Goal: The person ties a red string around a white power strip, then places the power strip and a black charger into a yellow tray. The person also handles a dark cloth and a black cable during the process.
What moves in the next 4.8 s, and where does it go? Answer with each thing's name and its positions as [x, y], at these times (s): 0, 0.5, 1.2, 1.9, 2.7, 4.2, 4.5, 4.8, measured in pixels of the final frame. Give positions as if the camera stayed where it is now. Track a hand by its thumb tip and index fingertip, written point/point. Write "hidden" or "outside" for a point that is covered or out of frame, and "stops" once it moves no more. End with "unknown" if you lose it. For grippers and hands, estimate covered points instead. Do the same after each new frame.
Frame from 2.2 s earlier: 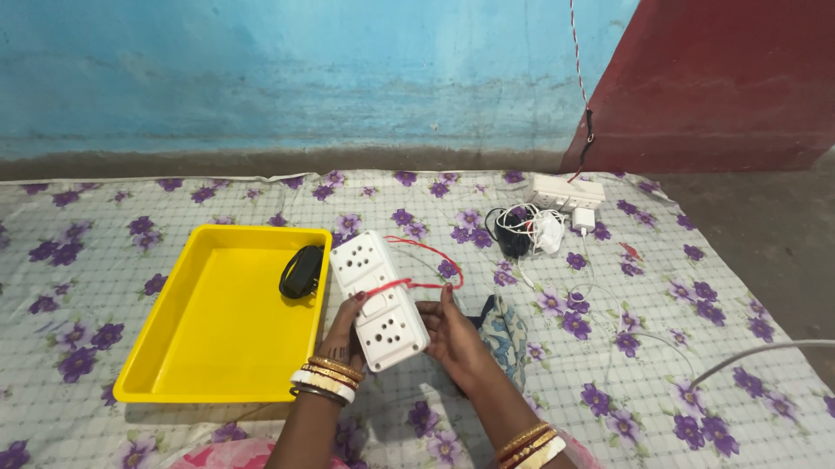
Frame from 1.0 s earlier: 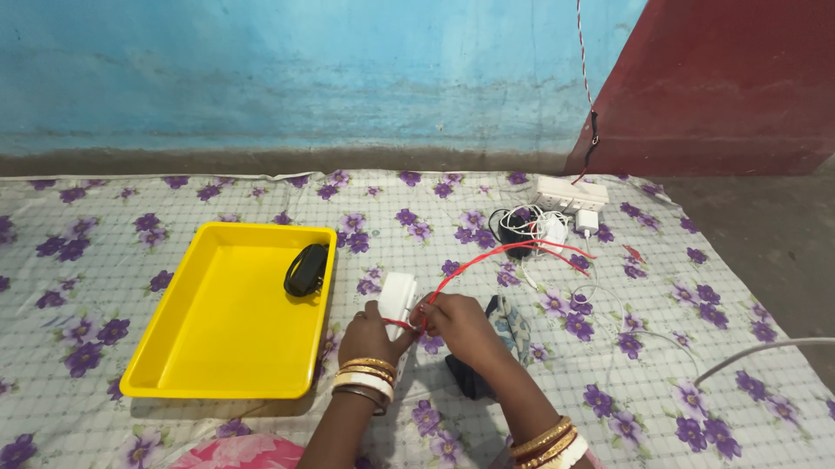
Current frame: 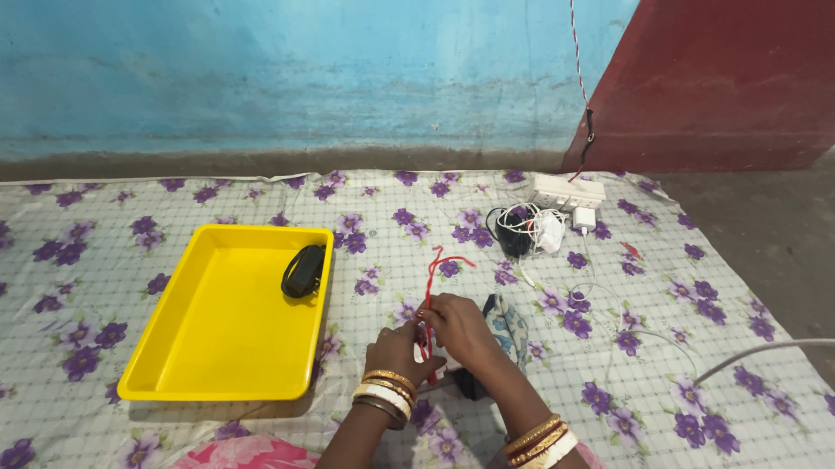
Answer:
white power strip: [424, 361] [437, 372] [437, 391] [457, 357] [405, 325] [403, 347] stops
red string: [428, 300] [438, 314] [429, 349] [441, 343] [418, 309] [404, 333] [412, 335] [407, 329]
left hand: [441, 367]/[421, 337] [435, 396]/[424, 348] [423, 419]/[403, 360] [437, 391]/[435, 331] [390, 312]/[406, 321] [399, 336]/[395, 328] [391, 334]/[389, 327] [391, 333]/[388, 326]
right hand: [423, 313]/[425, 313] [429, 329]/[434, 325] [422, 361]/[437, 356] [461, 304]/[452, 310] [441, 309]/[438, 309] [418, 334]/[413, 326] [431, 324]/[424, 317] [424, 329]/[418, 317]

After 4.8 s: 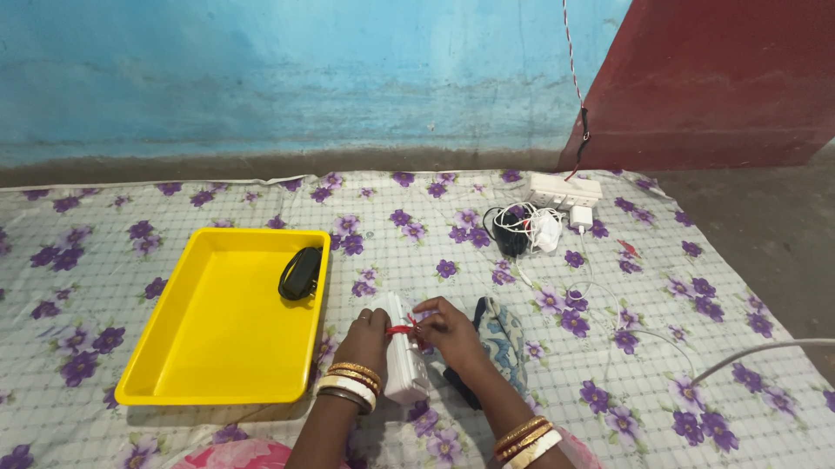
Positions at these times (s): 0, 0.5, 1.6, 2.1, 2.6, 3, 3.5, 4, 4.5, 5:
left hand: [389, 334]/[385, 327] [396, 328]/[389, 323] [403, 327]/[403, 321] [400, 335]/[396, 330] [402, 334]/[397, 330] [389, 333]/[383, 325] [381, 333]/[379, 325] [382, 326]/[380, 319] [390, 329]/[386, 324] [390, 335]/[392, 327]
right hand: [421, 330]/[416, 317] [416, 335]/[413, 326] [419, 338]/[416, 328] [419, 335]/[416, 334] [411, 336]/[411, 331] [413, 336]/[410, 329] [409, 337]/[410, 324] [411, 337]/[409, 330] [410, 339]/[409, 331] [409, 334]/[415, 323]

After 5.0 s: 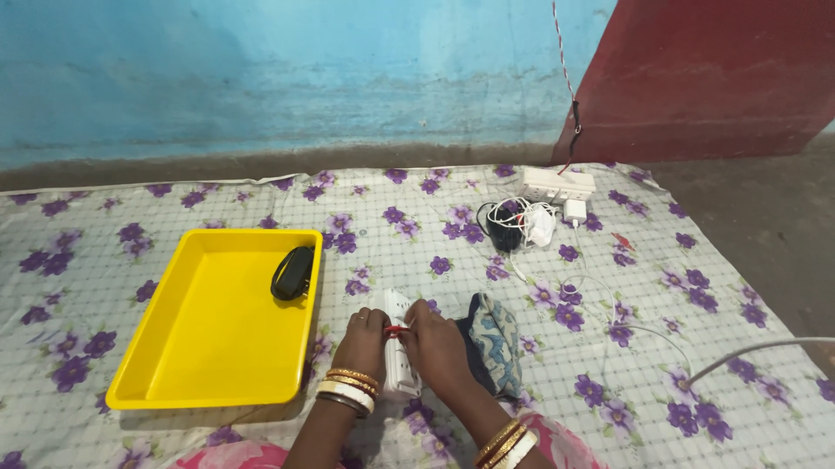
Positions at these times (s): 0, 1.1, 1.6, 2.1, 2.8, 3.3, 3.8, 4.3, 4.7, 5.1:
left hand: [383, 335]/[384, 327] [387, 344]/[380, 333] [388, 340]/[386, 332] [392, 334]/[390, 327] [388, 334]/[383, 330] [390, 335]/[386, 332] [394, 337]/[393, 332] [392, 340]/[392, 335] [387, 338]/[387, 333] [383, 328]/[356, 330]
right hand: [401, 334]/[408, 322] [395, 343]/[401, 336] [398, 341]/[403, 329] [401, 331]/[406, 324] [410, 339]/[416, 331] [406, 338]/[411, 331] [411, 338]/[417, 332] [413, 342]/[419, 338] [411, 341]/[421, 319] [414, 336]/[408, 330]

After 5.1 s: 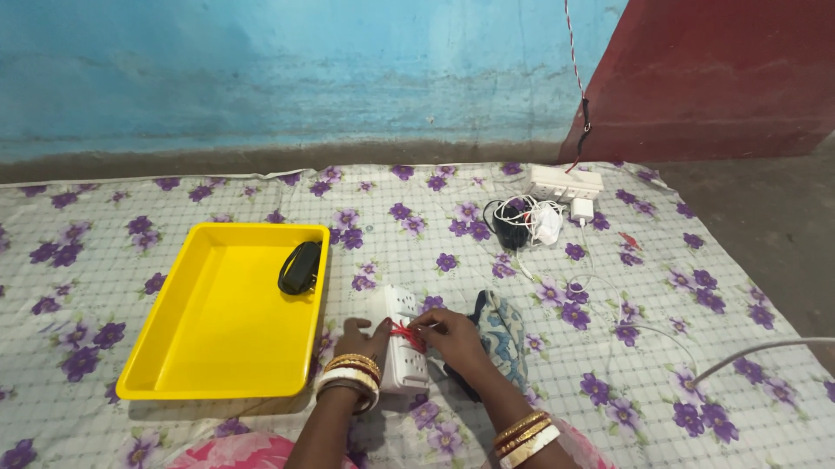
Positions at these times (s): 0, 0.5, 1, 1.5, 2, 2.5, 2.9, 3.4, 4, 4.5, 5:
white power strip: [403, 341] [392, 328] [399, 322] [395, 317] [401, 318] [404, 322] [405, 330] [417, 334] stops
red string: [407, 335] [399, 325] [407, 320] [401, 313] [406, 313] [403, 317] [404, 328] [413, 328] [421, 334] stops
left hand: [391, 324]/[364, 326] [388, 313]/[375, 327] [392, 309]/[389, 319] [382, 304]/[382, 309] [392, 308]/[400, 307] [409, 331]/[391, 310] [406, 336]/[382, 314] [429, 343]/[398, 309] [428, 350]/[407, 307] [426, 352]/[407, 309] [419, 341]/[405, 308]
right hand: [422, 332]/[416, 326] [427, 330]/[424, 316] [417, 325]/[418, 306] [414, 323]/[416, 301] [416, 320]/[419, 308] [423, 323]/[427, 315] [422, 335]/[430, 332] [424, 330]/[416, 317] [436, 340]/[432, 328] stops

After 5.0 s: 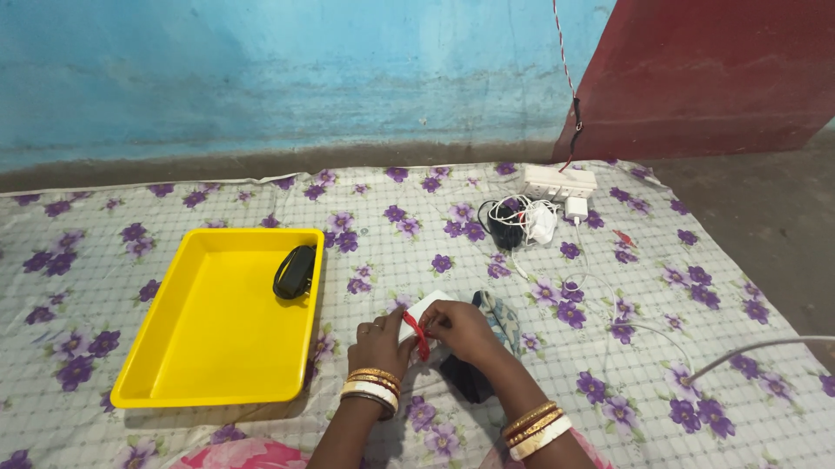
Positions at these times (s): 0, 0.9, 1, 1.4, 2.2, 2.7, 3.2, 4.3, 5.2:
white power strip: [414, 330] [412, 323] [401, 319] [391, 313] [352, 293] [392, 288] [397, 298] [417, 303] [401, 297]
red string: [417, 331] [414, 319] [404, 309] [392, 300] [353, 284] [394, 278] [397, 292] [417, 299] [393, 298]
dark cloth with blue patterned side: [492, 343] [492, 343] [472, 355] [466, 353] [357, 339] [451, 324] [428, 340] [440, 347] [400, 370]
left hand: [416, 341]/[401, 309] [411, 334]/[388, 303] [397, 322]/[378, 307] [374, 306]/[382, 311] [326, 300]/[354, 296] [359, 292]/[384, 295] [386, 306]/[365, 282] [421, 334]/[397, 289] [400, 319]/[378, 289]
right hand: [429, 333]/[427, 323] [445, 304]/[453, 278] [460, 304]/[475, 278] [466, 333]/[468, 293] [377, 354]/[351, 311] [470, 306]/[465, 270] [442, 315]/[434, 287] [450, 285]/[444, 289] [408, 325]/[397, 291]

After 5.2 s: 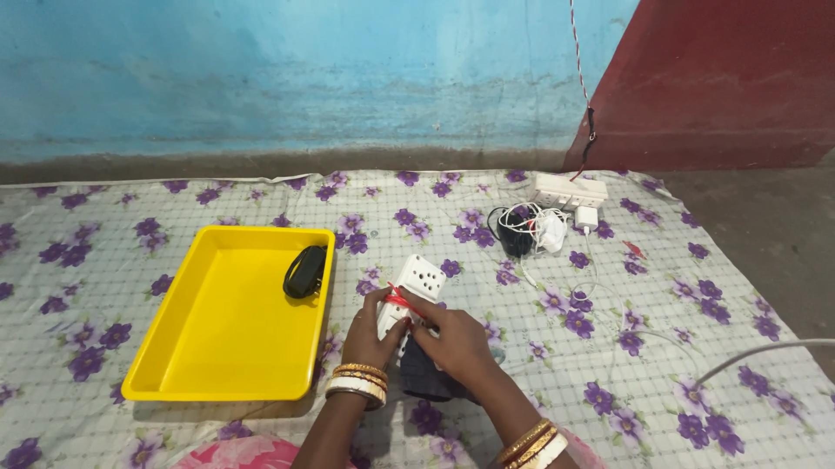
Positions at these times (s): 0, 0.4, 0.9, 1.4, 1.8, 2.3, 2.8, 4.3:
white power strip: [408, 300] [408, 305] [396, 300] [381, 294] [377, 294] [339, 278] [348, 268] [395, 283]
red string: [401, 300] [406, 304] [395, 302] [380, 283] [376, 280] [338, 262] [350, 251] [396, 276]
dark cloth with blue patterned side: [427, 369] [429, 367] [414, 374] [410, 323] [406, 332] [372, 365] [426, 327] [440, 351]
left hand: [406, 321]/[386, 291] [405, 325]/[389, 292] [398, 320]/[371, 291] [365, 294]/[361, 293] [359, 293]/[370, 295] [309, 287]/[336, 281] [321, 282]/[360, 278] [361, 298]/[382, 296]
right hand: [415, 328]/[405, 293] [414, 322]/[407, 293] [409, 332]/[411, 286] [399, 312]/[421, 276] [414, 324]/[411, 284] [386, 364]/[359, 332] [429, 297]/[438, 278] [413, 331]/[414, 319]

